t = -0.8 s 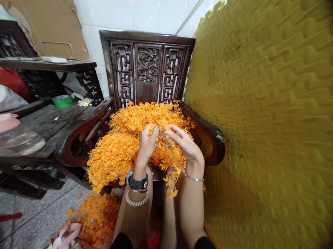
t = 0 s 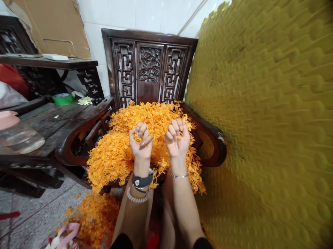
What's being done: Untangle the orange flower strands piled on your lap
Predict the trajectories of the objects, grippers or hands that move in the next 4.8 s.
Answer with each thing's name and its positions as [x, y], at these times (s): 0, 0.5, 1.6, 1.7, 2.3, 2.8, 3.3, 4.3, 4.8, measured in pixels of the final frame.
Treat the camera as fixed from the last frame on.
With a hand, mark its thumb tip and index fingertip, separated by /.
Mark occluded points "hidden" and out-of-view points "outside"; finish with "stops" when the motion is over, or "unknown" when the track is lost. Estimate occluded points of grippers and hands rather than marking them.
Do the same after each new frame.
orange plastic flower strand: [163, 151] [166, 156] [163, 144] [163, 142] [162, 149] [182, 143] [191, 139] [159, 139] [181, 148]
left hand: [140, 126]/[141, 132] [157, 135]/[158, 141] [157, 130]/[157, 133] [166, 136]/[160, 135] [153, 128]/[154, 134] [127, 124]/[130, 128] [173, 148]/[175, 143] [134, 123]/[138, 132] [147, 125]/[152, 123]
right hand: [182, 119]/[179, 133] [156, 146]/[168, 153] [164, 127]/[161, 119] [163, 129]/[161, 119] [161, 132]/[163, 137] [206, 119]/[205, 125] [211, 122]/[216, 119] [158, 140]/[159, 146] [172, 124]/[167, 132]

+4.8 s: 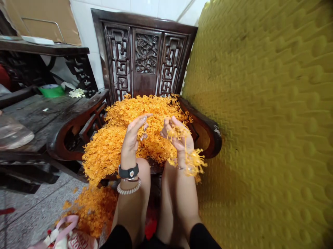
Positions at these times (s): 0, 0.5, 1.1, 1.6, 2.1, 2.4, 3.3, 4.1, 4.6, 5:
orange plastic flower strand: [180, 140] [182, 125] [174, 135] [157, 141] [185, 135] [185, 135] [177, 131] [183, 134] [167, 128] [159, 130]
left hand: [146, 118]/[150, 115] [138, 119]/[150, 123] [151, 120]/[150, 125] unknown
right hand: [171, 116]/[166, 124] [171, 113]/[172, 114] [154, 130]/[162, 133] [156, 122]/[161, 134] [176, 115]/[176, 125] [181, 116]/[179, 126] [172, 116]/[175, 132] [183, 116]/[186, 129] [173, 133]/[168, 149] [161, 119]/[156, 113]

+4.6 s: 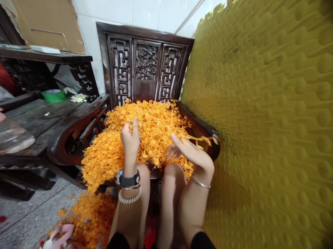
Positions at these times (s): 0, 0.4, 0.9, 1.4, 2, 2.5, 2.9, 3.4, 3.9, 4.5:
orange plastic flower strand: [166, 133] [159, 135] [164, 146] [158, 150] [165, 156] [169, 145] [172, 145] [164, 155] [165, 144] [162, 143]
left hand: [138, 121]/[136, 130] [150, 125]/[150, 130] [153, 131]/[151, 133] [150, 130]/[149, 136] [127, 125]/[133, 133] [145, 122]/[150, 123] [153, 125]/[152, 138] [139, 123]/[140, 133] [140, 122]/[146, 124] [149, 127]/[146, 138]
right hand: [172, 138]/[167, 153] [161, 124]/[156, 118] [153, 129]/[158, 136] [164, 124]/[169, 137] [185, 119]/[180, 135] [165, 128]/[165, 139] [162, 132]/[174, 144] [179, 129]/[175, 139] [156, 129]/[153, 127] [152, 137]/[156, 137]

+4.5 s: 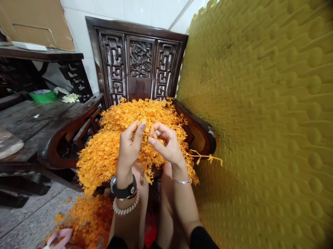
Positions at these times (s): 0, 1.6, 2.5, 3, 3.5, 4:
orange plastic flower strand: [159, 142] [170, 137] [183, 137] [175, 134] [172, 143] [163, 139]
left hand: [144, 125]/[142, 137] [100, 137]/[99, 135] [100, 133]/[99, 130] [147, 146]/[151, 129] [152, 132]/[157, 132] [143, 127]/[147, 124]
right hand: [149, 136]/[152, 136] [169, 115]/[166, 123] [199, 113]/[193, 122] [183, 114]/[179, 119] [176, 116]/[168, 114] [147, 130]/[145, 130]

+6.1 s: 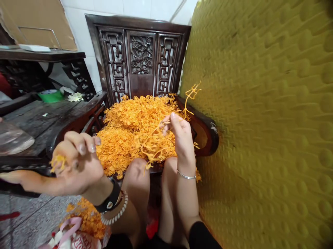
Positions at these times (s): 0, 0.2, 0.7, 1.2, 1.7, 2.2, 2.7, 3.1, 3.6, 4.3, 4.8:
orange plastic flower strand: [165, 130] [178, 141] [188, 140] [184, 141] [193, 144] [193, 143] [191, 143] [188, 149] [185, 129] [196, 113] [172, 110]
right hand: [172, 113]/[165, 123] [177, 110]/[172, 126] [183, 110]/[180, 129] [197, 107]/[183, 128] [195, 107]/[184, 127] [194, 110]/[188, 128] [202, 109]/[193, 127] [204, 112]/[202, 131] [208, 116]/[204, 129] [197, 117]/[197, 125] [182, 113]/[181, 116]

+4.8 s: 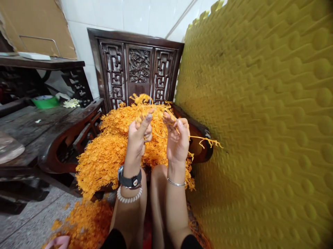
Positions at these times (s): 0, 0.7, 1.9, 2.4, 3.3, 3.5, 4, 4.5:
orange plastic flower strand: [169, 119] [133, 125] [169, 152] [170, 142] [178, 150] [188, 158] [181, 145] [178, 145]
left hand: [153, 116]/[153, 118] [137, 114]/[138, 131] [145, 119]/[147, 138] [151, 117]/[159, 133] [159, 127]/[152, 145] [149, 124]/[147, 141] [163, 123]/[174, 121] [169, 128]/[165, 143]
right hand: [178, 122]/[177, 125] [213, 135]/[182, 130] [188, 119]/[181, 135] [182, 123]/[177, 138] [199, 125]/[190, 146] [208, 129]/[197, 145] [202, 129]/[198, 146] [195, 129]/[195, 146]

